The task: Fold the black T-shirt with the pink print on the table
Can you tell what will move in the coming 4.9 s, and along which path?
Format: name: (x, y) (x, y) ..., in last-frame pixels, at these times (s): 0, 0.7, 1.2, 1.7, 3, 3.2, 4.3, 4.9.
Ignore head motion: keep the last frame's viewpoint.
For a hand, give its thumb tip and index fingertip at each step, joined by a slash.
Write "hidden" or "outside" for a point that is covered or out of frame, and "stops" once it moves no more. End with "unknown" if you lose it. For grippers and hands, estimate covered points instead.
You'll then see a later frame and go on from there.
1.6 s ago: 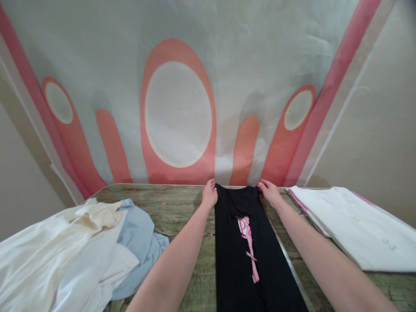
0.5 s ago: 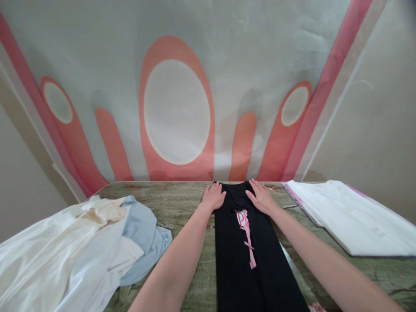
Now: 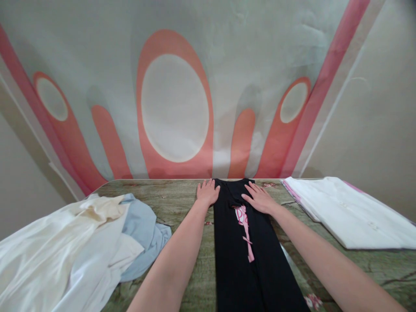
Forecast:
black T-shirt with pink print: (246, 231) (246, 231) (246, 231) (246, 231) (247, 237) (247, 237) (245, 212) (238, 206)
left hand: (219, 186)/(215, 181) (240, 227)/(238, 207) (238, 239)/(239, 219) (231, 298)/(240, 263) unknown
right hand: (243, 196)/(245, 186) (253, 227)/(247, 206) (253, 231)/(247, 211) (262, 266)/(251, 234) outside outside (275, 197)/(267, 193) (249, 184)/(246, 184)

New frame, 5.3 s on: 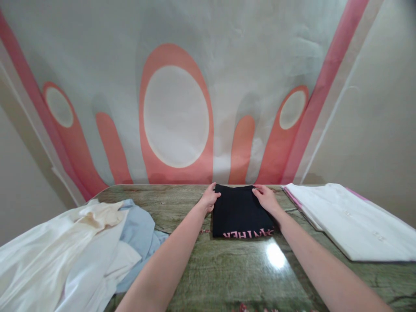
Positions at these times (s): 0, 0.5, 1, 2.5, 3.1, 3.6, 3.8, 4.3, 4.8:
black T-shirt with pink print: (241, 212) (241, 212) (241, 212) (240, 210) (238, 208) (239, 211) (240, 213) (246, 208) (249, 249)
left hand: (222, 194)/(218, 182) (215, 186)/(218, 186) (217, 195)/(217, 187) (260, 228)/(258, 212) (253, 218)/(254, 206) (217, 194)/(214, 186) (219, 195)/(214, 186) (236, 195)/(236, 168) (243, 224)/(248, 205)
right hand: (254, 189)/(253, 186) (256, 191)/(255, 188) (254, 193)/(254, 188) (269, 229)/(268, 221) (259, 219)/(260, 212) (254, 196)/(255, 192) (247, 194)/(248, 187) (274, 194)/(264, 184) (287, 261)/(269, 246)

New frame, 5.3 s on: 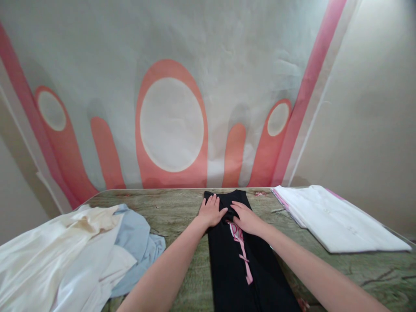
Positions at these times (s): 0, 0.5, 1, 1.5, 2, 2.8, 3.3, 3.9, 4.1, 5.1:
black T-shirt with pink print: (241, 246) (242, 243) (242, 243) (242, 241) (242, 242) (241, 241) (241, 241) (240, 241) (239, 240) (243, 238)
left hand: (226, 208)/(219, 199) (223, 205)/(219, 198) (227, 199)/(226, 206) (226, 192)/(219, 189) (220, 197)/(216, 187) (219, 198)/(222, 195) (222, 199)/(220, 195) (219, 201)/(221, 196) (218, 201)/(220, 195) (233, 192)/(233, 189)
right hand: (234, 217)/(229, 206) (238, 210)/(231, 207) (236, 200)/(233, 199) (234, 198)/(229, 195) (236, 199)/(233, 192) (241, 195)/(235, 189) (236, 199)/(234, 191) (238, 206)/(236, 196) (236, 210)/(235, 199) (256, 192)/(255, 189)

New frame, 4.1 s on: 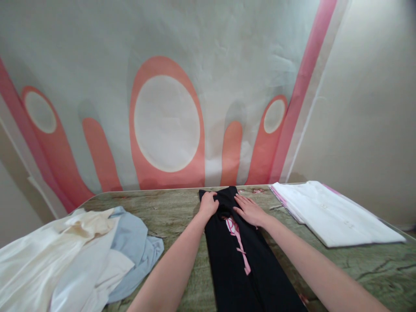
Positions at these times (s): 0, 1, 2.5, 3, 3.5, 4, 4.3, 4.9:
left hand: (217, 201)/(218, 195) (231, 190)/(232, 188) (235, 185)/(236, 182) (237, 187)/(238, 186) (240, 188)/(241, 186) (230, 185)/(239, 186) unknown
right hand: (234, 209)/(234, 197) (254, 190)/(254, 187) (259, 194)/(258, 186) (261, 194)/(259, 184) (260, 194)/(260, 186) (247, 198)/(246, 188) (239, 204)/(233, 194) (229, 226)/(222, 224)

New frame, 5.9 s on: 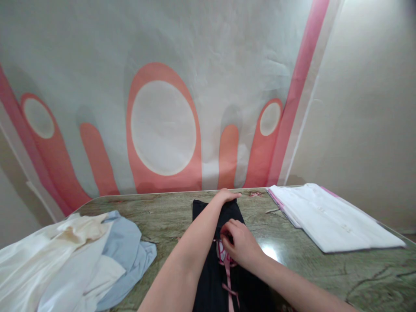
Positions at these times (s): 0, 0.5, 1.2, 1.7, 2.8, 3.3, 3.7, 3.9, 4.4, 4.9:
left hand: (241, 192)/(237, 194) (238, 201)/(236, 202) (231, 202)/(228, 198) (220, 204)/(213, 203) (214, 211)/(214, 206) (223, 214)/(221, 212) (233, 226)/(229, 223) stops
right hand: (226, 238)/(222, 238) (230, 239)/(227, 232) (247, 225)/(242, 223) (237, 238)/(243, 242) (237, 241)/(236, 246) (236, 241)/(242, 248) (239, 249)/(239, 253) (241, 250)/(242, 255) (248, 290)/(240, 293) (242, 270)/(234, 276)

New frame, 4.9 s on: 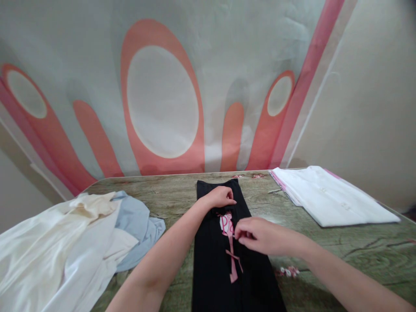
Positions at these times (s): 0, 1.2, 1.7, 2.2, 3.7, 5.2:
black T-shirt with pink print: (229, 233) (230, 231) (230, 223) stops
left hand: (237, 204)/(233, 201) (215, 192)/(214, 186) (228, 198)/(229, 196) (247, 236)/(241, 221) (242, 234)/(244, 216) (251, 258)/(252, 232)
right hand: (245, 240)/(238, 244) (227, 195)/(228, 183) (233, 187)/(236, 178) unknown

